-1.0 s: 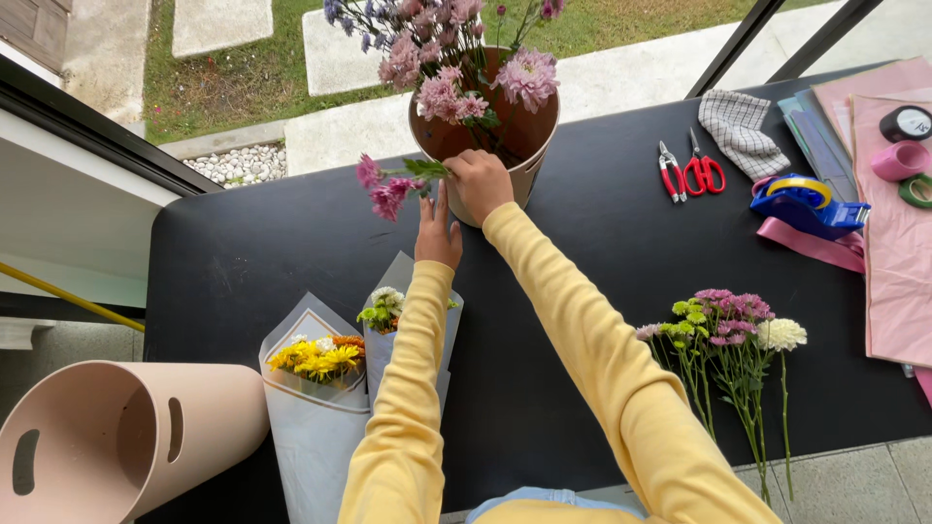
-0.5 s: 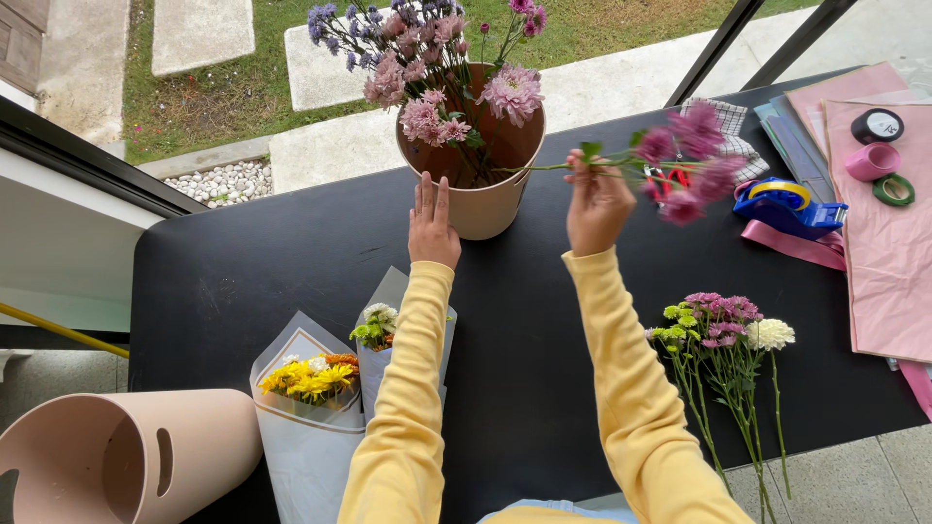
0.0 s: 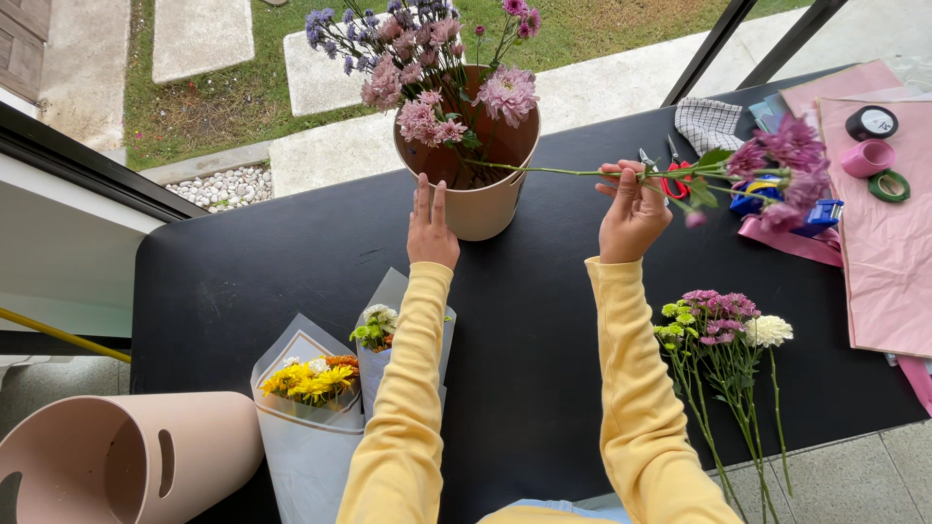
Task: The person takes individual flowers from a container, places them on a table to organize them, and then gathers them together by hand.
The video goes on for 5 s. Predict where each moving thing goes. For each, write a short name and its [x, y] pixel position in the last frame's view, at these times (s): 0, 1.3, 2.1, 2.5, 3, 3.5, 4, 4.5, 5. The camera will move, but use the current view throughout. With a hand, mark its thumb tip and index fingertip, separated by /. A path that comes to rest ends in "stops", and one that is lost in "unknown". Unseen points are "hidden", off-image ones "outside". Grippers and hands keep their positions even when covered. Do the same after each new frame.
long-stemmed pink chrysanthemum spray: [673, 173] [860, 304] [622, 431] [555, 507] outside outside outside outside outside
left hand: [442, 225]/[443, 181] [467, 250]/[472, 228] [652, 474]/[650, 471] [609, 502]/[610, 497] outside outside outside outside [615, 511]/[612, 507]
right hand: [629, 171]/[621, 164] [882, 302]/[855, 296] [671, 485]/[667, 469] outside outside outside outside outside outside

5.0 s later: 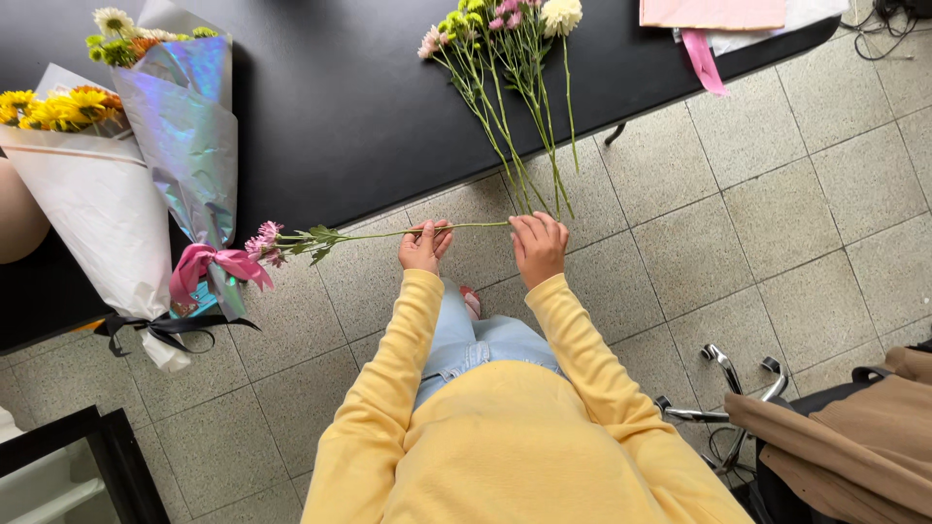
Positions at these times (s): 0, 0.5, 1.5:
long-stemmed pink chrysanthemum spray: [371, 236] [365, 122] [372, 49]
left hand: [429, 222]/[429, 222] [431, 147]/[431, 141] [410, 73]/[406, 70]
right hand: [512, 231]/[509, 217] [496, 183]/[495, 181] [506, 130]/[510, 121]

